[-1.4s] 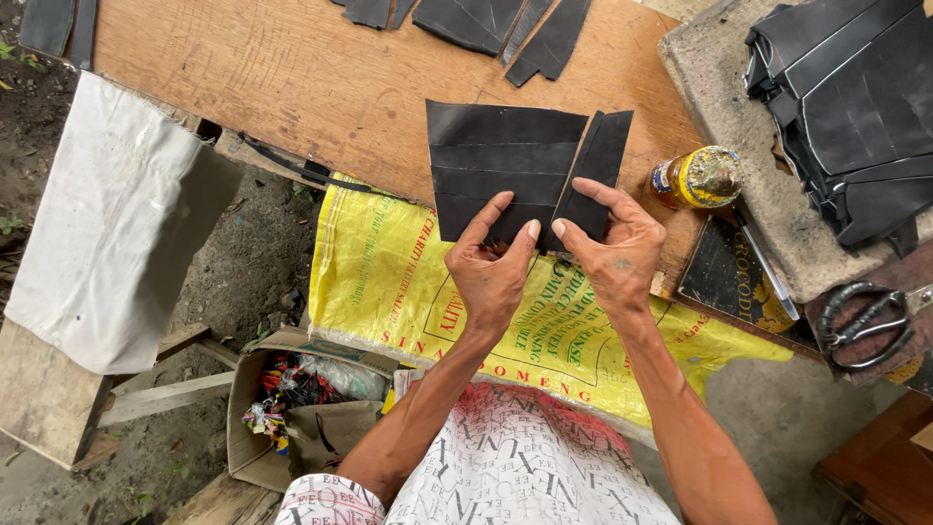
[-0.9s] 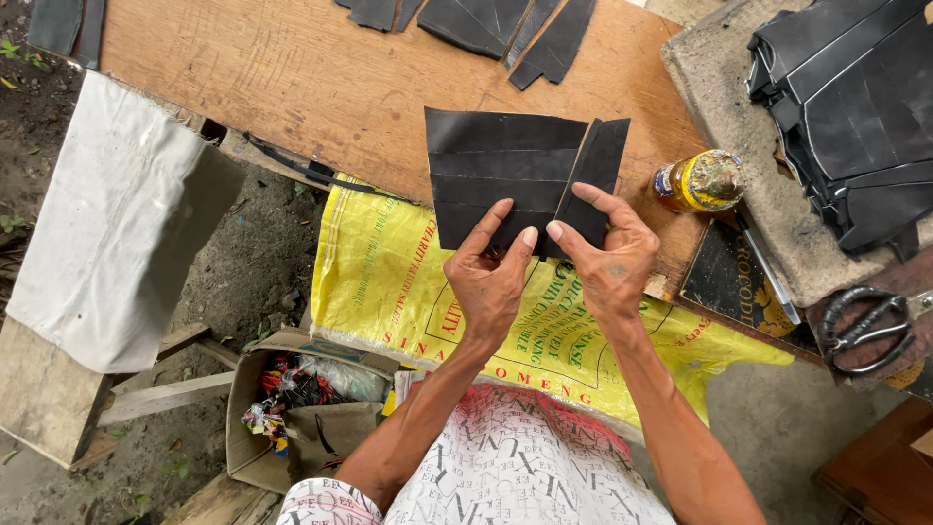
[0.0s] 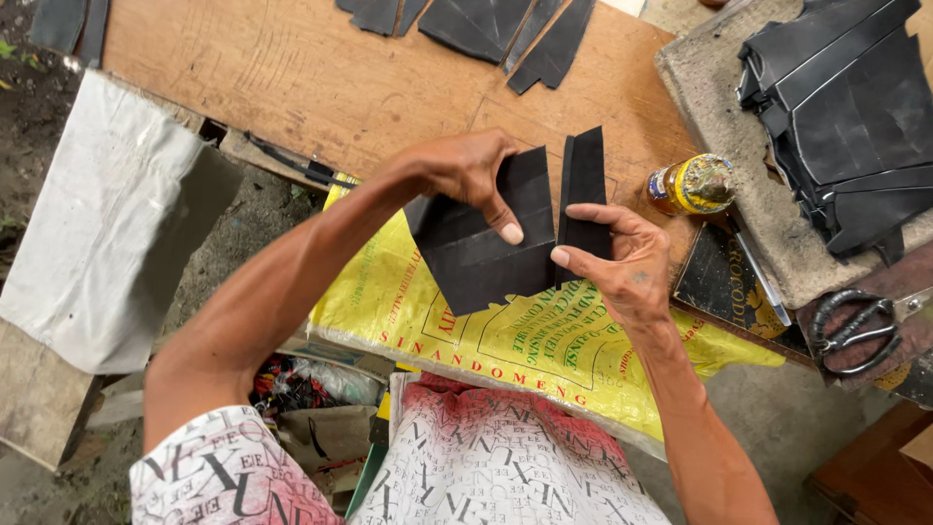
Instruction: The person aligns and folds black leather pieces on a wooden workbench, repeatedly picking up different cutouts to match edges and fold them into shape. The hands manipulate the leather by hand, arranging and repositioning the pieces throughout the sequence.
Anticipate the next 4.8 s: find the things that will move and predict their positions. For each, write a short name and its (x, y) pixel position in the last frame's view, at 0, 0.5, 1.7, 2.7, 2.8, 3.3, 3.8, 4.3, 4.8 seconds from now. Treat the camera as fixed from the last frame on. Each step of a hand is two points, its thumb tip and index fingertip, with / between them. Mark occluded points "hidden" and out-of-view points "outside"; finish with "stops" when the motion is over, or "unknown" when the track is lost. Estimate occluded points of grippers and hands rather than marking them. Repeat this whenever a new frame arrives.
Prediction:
wide black leather panel: (485, 236) (473, 228) (476, 245) (478, 258) (479, 258) (481, 260) (481, 266) (488, 265) (490, 262)
narrow black leather strip: (583, 201) (576, 195) (562, 216) (559, 228) (560, 229) (561, 232) (558, 244) (567, 239) (571, 239)
left hand: (507, 244)/(537, 200) (498, 228)/(534, 190) (503, 237)/(525, 212) (511, 250)/(524, 227) (511, 251)/(522, 223) (514, 252)/(521, 225) (516, 265)/(525, 232) (527, 250)/(538, 216) (535, 248)/(544, 214)
right hand: (557, 256)/(569, 213) (552, 241)/(565, 201) (538, 262)/(550, 219) (541, 266)/(554, 227) (540, 266)/(554, 228) (542, 266)/(555, 231) (544, 268)/(554, 221) (549, 253)/(564, 215) (550, 251)/(565, 215)

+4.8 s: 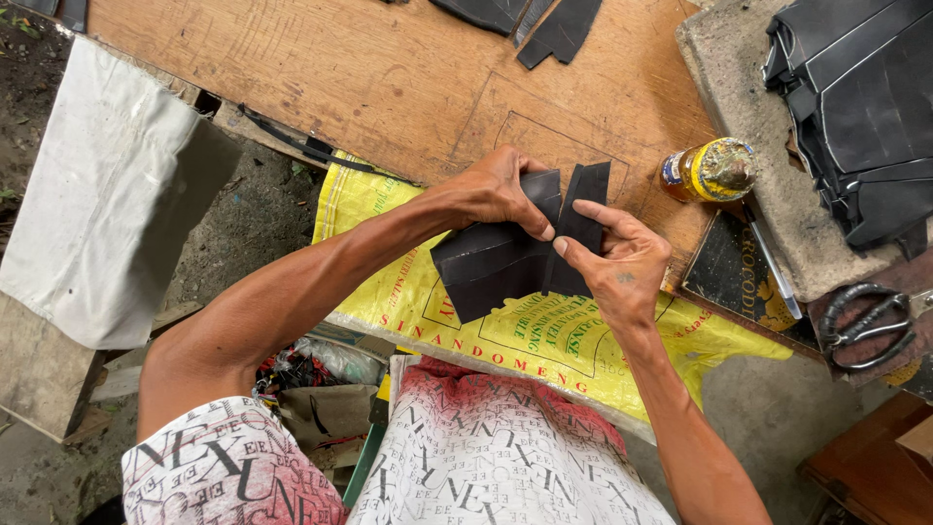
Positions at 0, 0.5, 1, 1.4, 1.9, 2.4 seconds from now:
narrow black leather strip: (580, 229) (583, 239) (582, 241) (579, 245) (577, 249) (582, 243)
left hand: (543, 238)/(553, 202) (543, 235)/(563, 203) (539, 236)/(562, 205) (538, 237)/(558, 208) (542, 244)/(560, 206) (546, 219)/(565, 180)
right hand: (558, 241)/(575, 204) (569, 235)/(579, 194) (568, 236)/(579, 196) (566, 240)/(577, 200) (565, 244)/(578, 197) (574, 222)/(588, 185)

